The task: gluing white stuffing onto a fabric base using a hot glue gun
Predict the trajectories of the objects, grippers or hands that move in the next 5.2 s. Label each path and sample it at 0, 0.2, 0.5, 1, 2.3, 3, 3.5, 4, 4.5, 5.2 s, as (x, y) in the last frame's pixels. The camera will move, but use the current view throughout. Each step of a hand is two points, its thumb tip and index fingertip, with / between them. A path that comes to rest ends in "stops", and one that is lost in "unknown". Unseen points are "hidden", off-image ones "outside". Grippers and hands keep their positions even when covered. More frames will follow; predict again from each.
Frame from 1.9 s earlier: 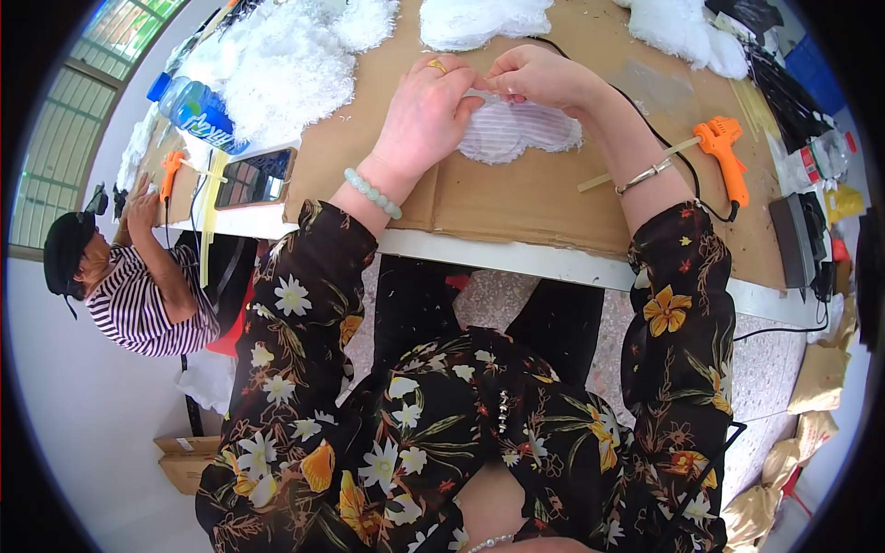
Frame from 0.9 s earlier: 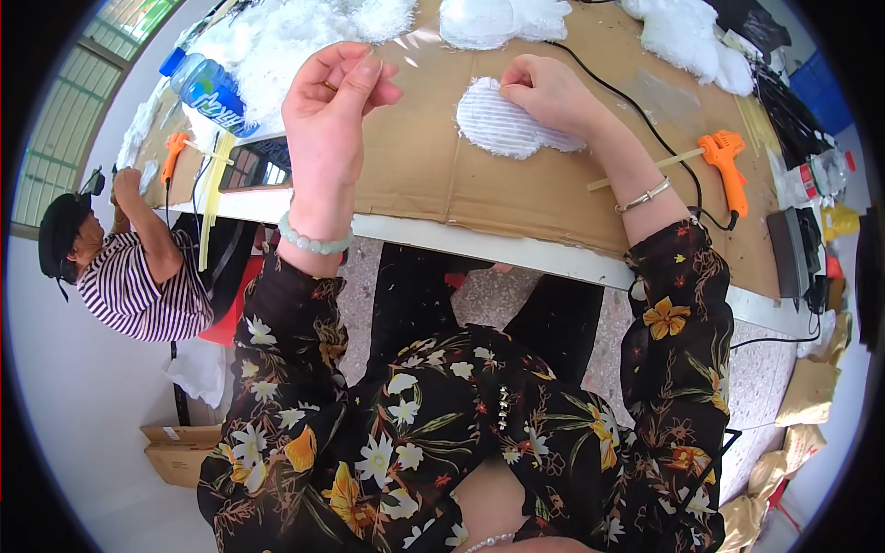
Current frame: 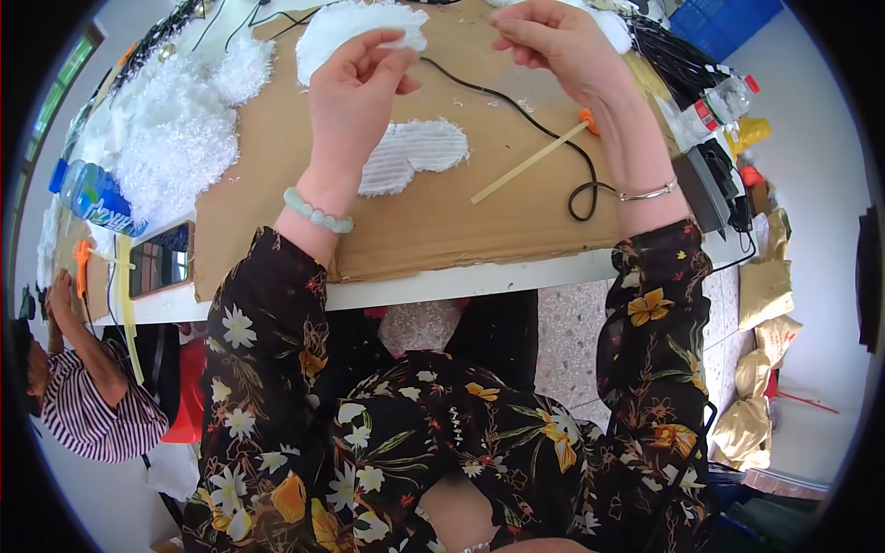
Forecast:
white ribbed fabric base: (409, 152) (409, 152) (409, 152) (409, 152) (402, 148) (400, 161) stops
small clear plastic bag: (484, 58) (556, 49) (554, 77) (532, 79) stops
left hand: (402, 49)/(398, 40) (352, 28)/(359, 19) (318, 31)/(330, 25) (380, 131)/(381, 118) (419, 168)/(433, 159) (376, 151)/(391, 138) (341, 170)/(339, 150) (356, 195)/(355, 178) (359, 203)/(355, 180) (407, 219)/(397, 183)
right hand: (508, 11)/(498, 22) (583, 23)/(573, 15) (598, 52)/(599, 43) (494, 130)/(481, 120) (491, 161)/(472, 154) (495, 162)/(463, 151) (493, 159)/(463, 151) (491, 162)/(462, 153) (490, 159)/(462, 151) (490, 153)/(463, 139)

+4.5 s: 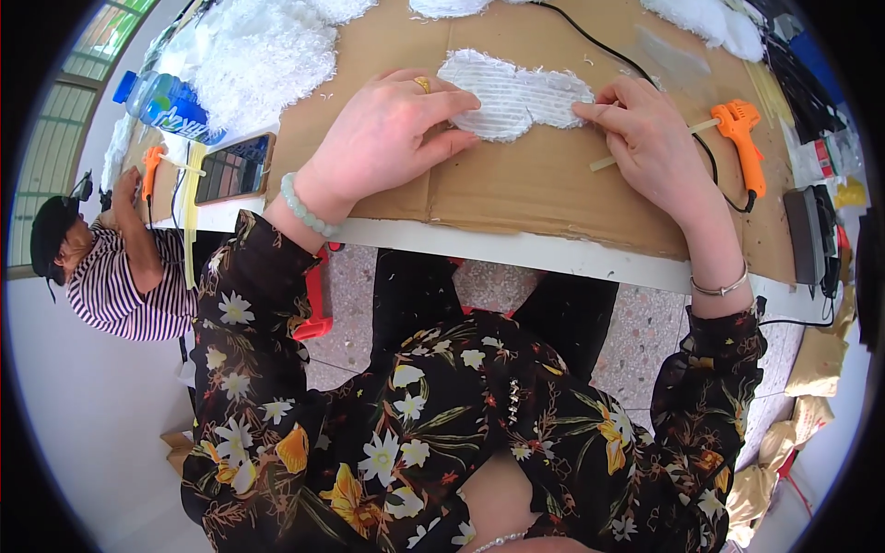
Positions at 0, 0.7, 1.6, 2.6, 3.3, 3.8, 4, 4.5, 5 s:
orange hot glue gun: (740, 133) (740, 133) (723, 114) (760, 112) (732, 74) (684, 74) (674, 79) (668, 86) (757, 82)
left hand: (464, 136)/(463, 109) (516, 165)/(512, 122) (512, 153)/(506, 119) (528, 136)/(518, 118) (624, 145)/(616, 143) (590, 173)/(601, 178) (582, 175)/(593, 184) (590, 171)/(599, 183) (576, 200)/(577, 180)
right hand: (617, 125)/(589, 107) (619, 119)/(592, 94) (726, 135)/(741, 106) (757, 137)/(769, 125) (711, 132)/(753, 91) (671, 154)/(711, 91) (665, 159)/(698, 97) (659, 158)/(693, 100) (743, 125)/(748, 95)

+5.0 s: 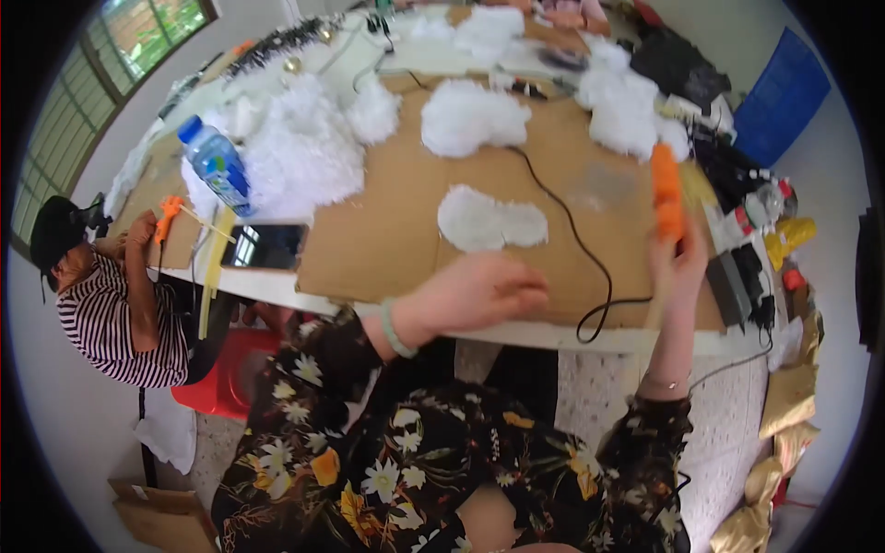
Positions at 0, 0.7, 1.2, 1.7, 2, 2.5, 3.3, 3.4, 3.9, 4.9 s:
orange hot glue gun: (666, 196) (611, 213) (605, 232) (603, 235) (601, 234) (595, 235) (590, 233) (585, 231) (574, 223) (598, 230)
left hand: (537, 299)/(537, 285) (500, 295)/(501, 270) (499, 297)/(504, 265) (499, 296)/(504, 264) (499, 296)/(503, 265) (500, 295)/(502, 267) (501, 296)/(503, 267) (498, 300)/(507, 268) (505, 296)/(502, 269) (505, 296)/(498, 271)
right hand: (655, 229)/(661, 205) (621, 243)/(602, 235) (614, 260)/(598, 252) (612, 264)/(597, 255) (611, 263)/(597, 254) (605, 265)/(591, 259) (599, 260)/(590, 257) (592, 258)/(586, 255) (578, 252)/(582, 251) (602, 256)/(608, 255)

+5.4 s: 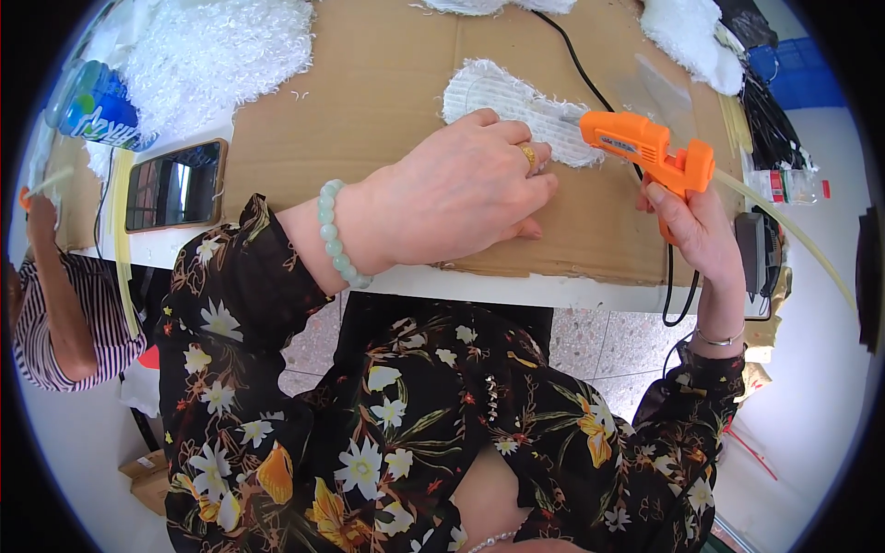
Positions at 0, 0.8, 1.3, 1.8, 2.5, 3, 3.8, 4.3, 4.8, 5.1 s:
orange hot glue gun: (649, 149) (646, 148) (669, 148) (622, 130) (602, 102) (611, 101) (631, 114) (626, 111) (610, 93) (615, 95)
left hand: (529, 222)/(523, 186) (531, 223)/(522, 186) (532, 225)/(522, 187) (534, 228)/(527, 191) (529, 233)/(537, 192) (539, 230)/(530, 194) (536, 230)/(533, 195) stops
right hand: (651, 188)/(650, 185) (650, 189)/(650, 172) (674, 188)/(667, 180) (627, 174)/(624, 149) (611, 143)/(608, 118) (623, 147)/(618, 123) (643, 158)/(639, 143) (639, 155)/(638, 136) (622, 131)/(623, 110) (629, 137)/(627, 115)

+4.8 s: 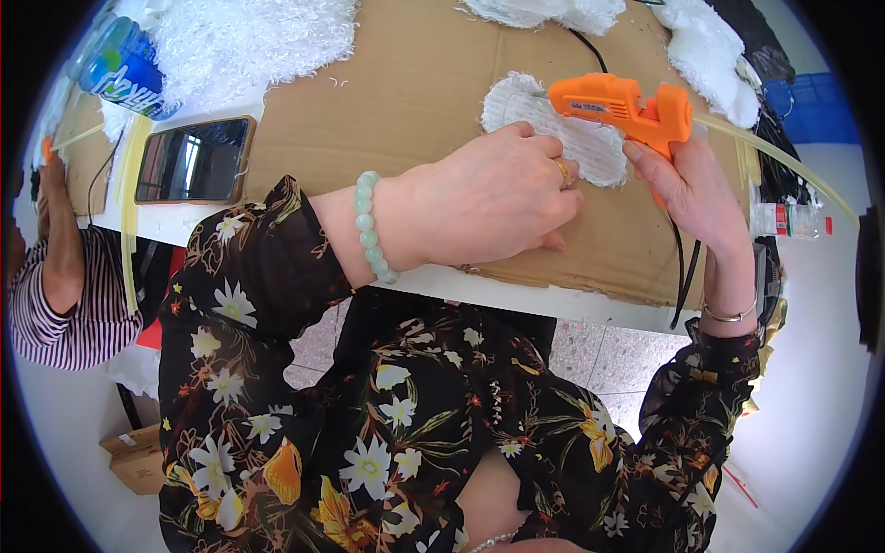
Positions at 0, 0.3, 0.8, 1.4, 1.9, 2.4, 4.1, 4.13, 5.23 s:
white ribbed fabric base: (555, 126) (555, 126) (555, 126) (555, 126) (555, 126) (555, 126) (524, 129) (524, 129) (535, 132)
orange hot glue gun: (622, 111) (627, 113) (609, 103) (606, 102) (618, 104) (678, 106) (628, 112) stops
right hand: (631, 146)/(633, 127) (637, 153)/(636, 132) (620, 143)/(621, 122) (618, 149)/(615, 123) (626, 148)/(624, 127) (684, 142)/(656, 135) (634, 117)/(598, 104) stops

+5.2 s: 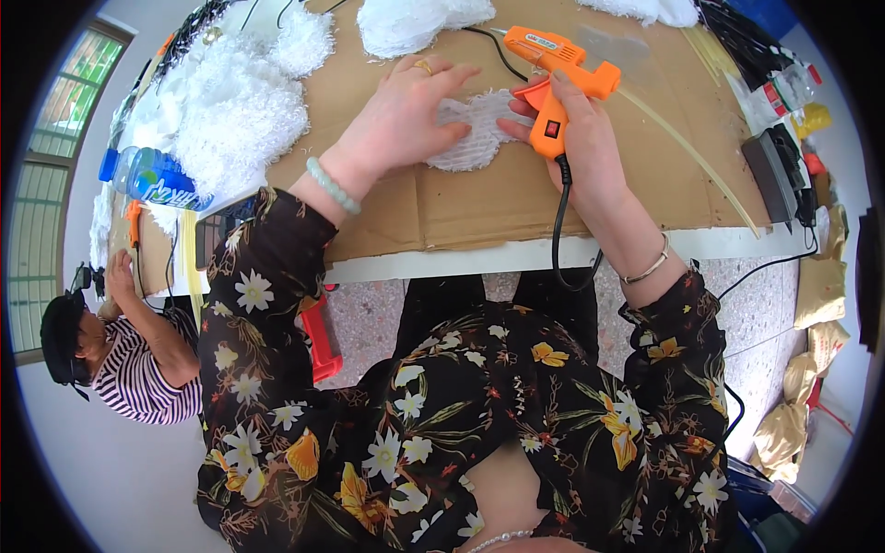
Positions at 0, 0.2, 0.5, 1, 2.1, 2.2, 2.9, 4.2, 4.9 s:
white ribbed fabric base: (473, 130) (477, 127) (488, 130) (499, 133) (490, 112) (490, 113) (493, 107) (458, 116) (456, 119)
orange hot glue gun: (559, 72) (559, 68) (570, 71) (580, 66) (539, 31) (541, 33) (579, 28) (511, 100) (502, 86)
left hand: (463, 123)/(472, 89) (458, 117)/(473, 86) (459, 127)/(478, 111) (480, 126)/(522, 96) (458, 122)/(489, 102) (455, 121)/(486, 102) (463, 123)/(484, 110) (409, 85)/(406, 83) (410, 81)/(409, 79)
right hand: (562, 74)/(531, 80) (562, 71)/(531, 76) (571, 72)/(541, 72) (575, 66)/(554, 72) (540, 32)/(524, 37) (541, 33)/(525, 37) (569, 30)/(553, 34) (515, 128)/(509, 129) (507, 110)/(508, 120)

